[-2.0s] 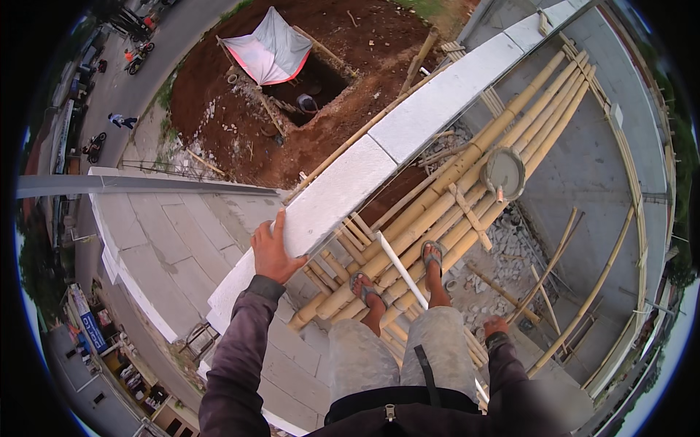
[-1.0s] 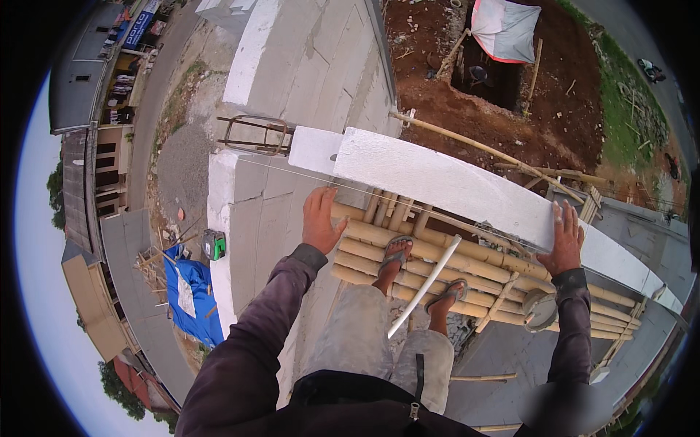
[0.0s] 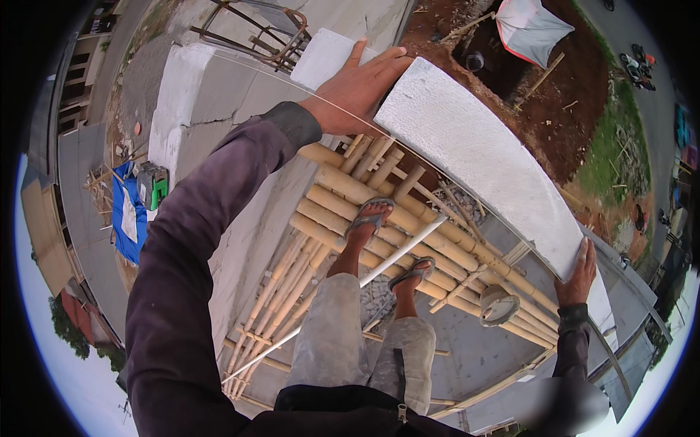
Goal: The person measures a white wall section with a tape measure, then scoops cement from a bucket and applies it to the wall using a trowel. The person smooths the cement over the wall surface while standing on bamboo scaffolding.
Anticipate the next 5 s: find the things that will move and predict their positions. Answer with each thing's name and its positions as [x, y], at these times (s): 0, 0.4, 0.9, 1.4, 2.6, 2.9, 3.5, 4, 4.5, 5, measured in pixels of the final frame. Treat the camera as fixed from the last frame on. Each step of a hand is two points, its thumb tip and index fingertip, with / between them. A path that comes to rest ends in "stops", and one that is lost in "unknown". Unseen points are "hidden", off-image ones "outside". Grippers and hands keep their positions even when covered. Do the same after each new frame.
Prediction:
green and black tape measure: [153, 188] [153, 188] [153, 188] [153, 188] [153, 188] [153, 188] [153, 188] [153, 188] [153, 188] [166, 171]
left hand: [389, 135]/[409, 58] [378, 135]/[409, 61] [383, 136]/[403, 64] [358, 133]/[381, 64] [418, 171]/[485, 128] [521, 240]/[552, 210] [568, 232]/[573, 221] [559, 237]/[576, 225] [486, 268]/[484, 265] [196, 171]/[156, 136]

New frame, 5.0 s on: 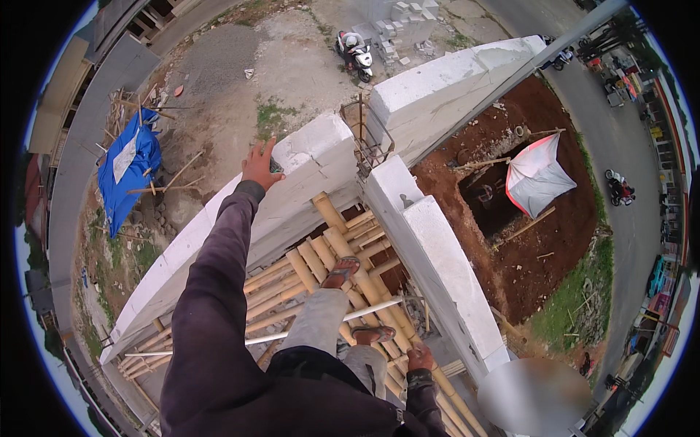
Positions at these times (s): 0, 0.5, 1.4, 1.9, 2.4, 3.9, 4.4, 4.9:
green and black tape measure: [272, 166] [342, 259] [441, 313] [474, 276] [467, 260] [466, 289] [415, 310] [420, 329]
left hand: [281, 179]/[273, 140] [344, 245]/[339, 226] [375, 196]/[380, 198] [300, 182]/[284, 158] [284, 187]/[269, 163] [278, 188]/[264, 164] [361, 206]/[360, 209] [371, 182]/[370, 184]
right hand: [408, 351]/[415, 344] [337, 281]/[359, 239] [427, 310]/[429, 290] [476, 264]/[474, 263] [466, 250]/[464, 249] [462, 280]/[458, 279] [411, 306]/[409, 309] [420, 325]/[420, 326]

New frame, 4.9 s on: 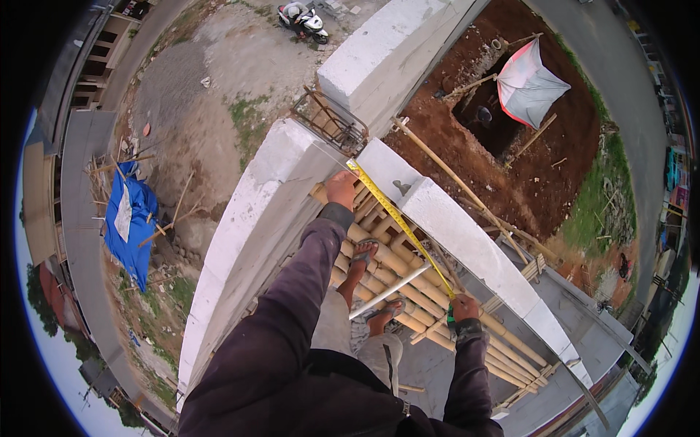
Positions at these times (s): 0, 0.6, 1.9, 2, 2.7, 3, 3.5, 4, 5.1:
green and black tape measure: [452, 315] [421, 324] [420, 326] [419, 327] [409, 324] [355, 297] [257, 190] [244, 175] hidden
left hand: [357, 172]/[357, 173] [358, 167]/[358, 167] [355, 171]/[355, 170] [355, 170]/[355, 169] [336, 244]/[335, 238] [332, 278]/[360, 289] [278, 201]/[245, 175] [258, 183]/[233, 154] [483, 287]/[492, 288]
right hand: [453, 299]/[453, 299] [425, 306]/[424, 309] [425, 307]/[423, 310] [424, 307]/[422, 310] [402, 317]/[412, 298] [348, 294]/[372, 264] [393, 298]/[404, 281] [422, 337]/[426, 331] [392, 371]/[388, 368]

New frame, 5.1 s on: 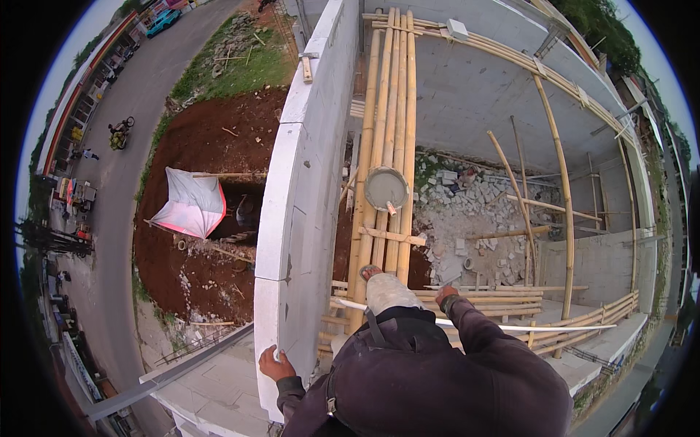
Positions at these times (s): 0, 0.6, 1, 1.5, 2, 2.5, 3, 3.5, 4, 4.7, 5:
left hand: [282, 353]/[277, 349] [277, 328]/[276, 324] [292, 340]/[292, 337] [298, 299]/[282, 289] [294, 227]/[265, 218] [299, 141]/[271, 134] [301, 140]/[274, 127] [300, 141]/[274, 128] [302, 139]/[274, 126] [368, 292]/[363, 281] [368, 302]/[363, 293]
right hand: [437, 295]/[438, 296] [430, 269]/[431, 272] [432, 264]/[433, 268] [449, 255]/[449, 256] [460, 258]/[461, 259] [441, 245]/[442, 248] [443, 262]/[446, 265] [443, 254]/[446, 258] [440, 250]/[441, 253] [389, 217]/[396, 215] [397, 211]/[406, 205]

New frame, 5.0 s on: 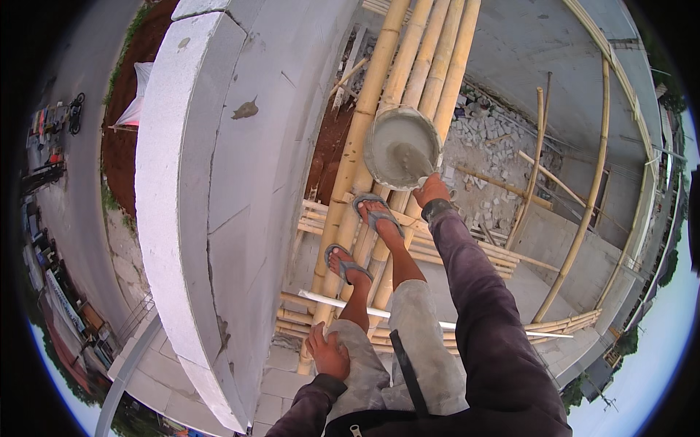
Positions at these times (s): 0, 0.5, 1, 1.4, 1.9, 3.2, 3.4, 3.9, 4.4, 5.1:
trowel with orange handle: [419, 172] [419, 169] [416, 178] [406, 193] [421, 194] [426, 227] [456, 182] [423, 197] [436, 191] [290, 107]
left hand: [344, 348]/[339, 334] [360, 349]/[357, 338] [356, 350]/[355, 339] [352, 355]/[354, 343] [354, 352]/[353, 340] [354, 354]/[354, 344] [355, 353]/[354, 344] [356, 355]/[355, 344] [357, 352]/[356, 341] [371, 340]/[369, 329]
right hand: [414, 189]/[429, 180] [419, 192]/[428, 188] [410, 203]/[419, 200] [401, 214]/[409, 210] [415, 209]/[408, 216] [424, 243]/[433, 234] [469, 206]/[471, 198] [425, 207]/[426, 198] [433, 208]/[438, 196] [351, 105]/[338, 86]

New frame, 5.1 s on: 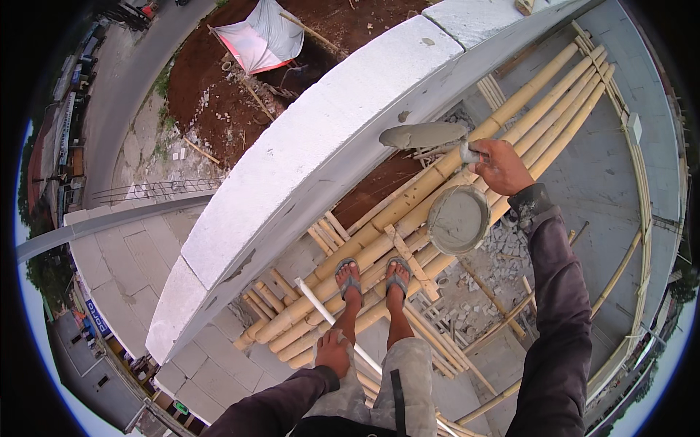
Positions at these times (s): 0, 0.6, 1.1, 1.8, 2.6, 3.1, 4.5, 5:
trowel with orange handle: [443, 140] [467, 140] [490, 69] [404, 125] [409, 161] [372, 161] [485, 231] [487, 245]
left hand: [345, 353]/[348, 343] [346, 354]/[348, 343] [344, 352]/[346, 342] [342, 352]/[344, 343] [308, 308]/[305, 293] [347, 253]/[346, 239] [326, 249]/[328, 232] [326, 252]/[328, 236]
right hand: [474, 168]/[472, 149] [494, 162]/[492, 144] [510, 86]/[502, 67] [417, 144]/[397, 160] [414, 170]/[395, 182] [385, 164]/[365, 175] [492, 248]/[496, 245] [477, 256]/[489, 250]

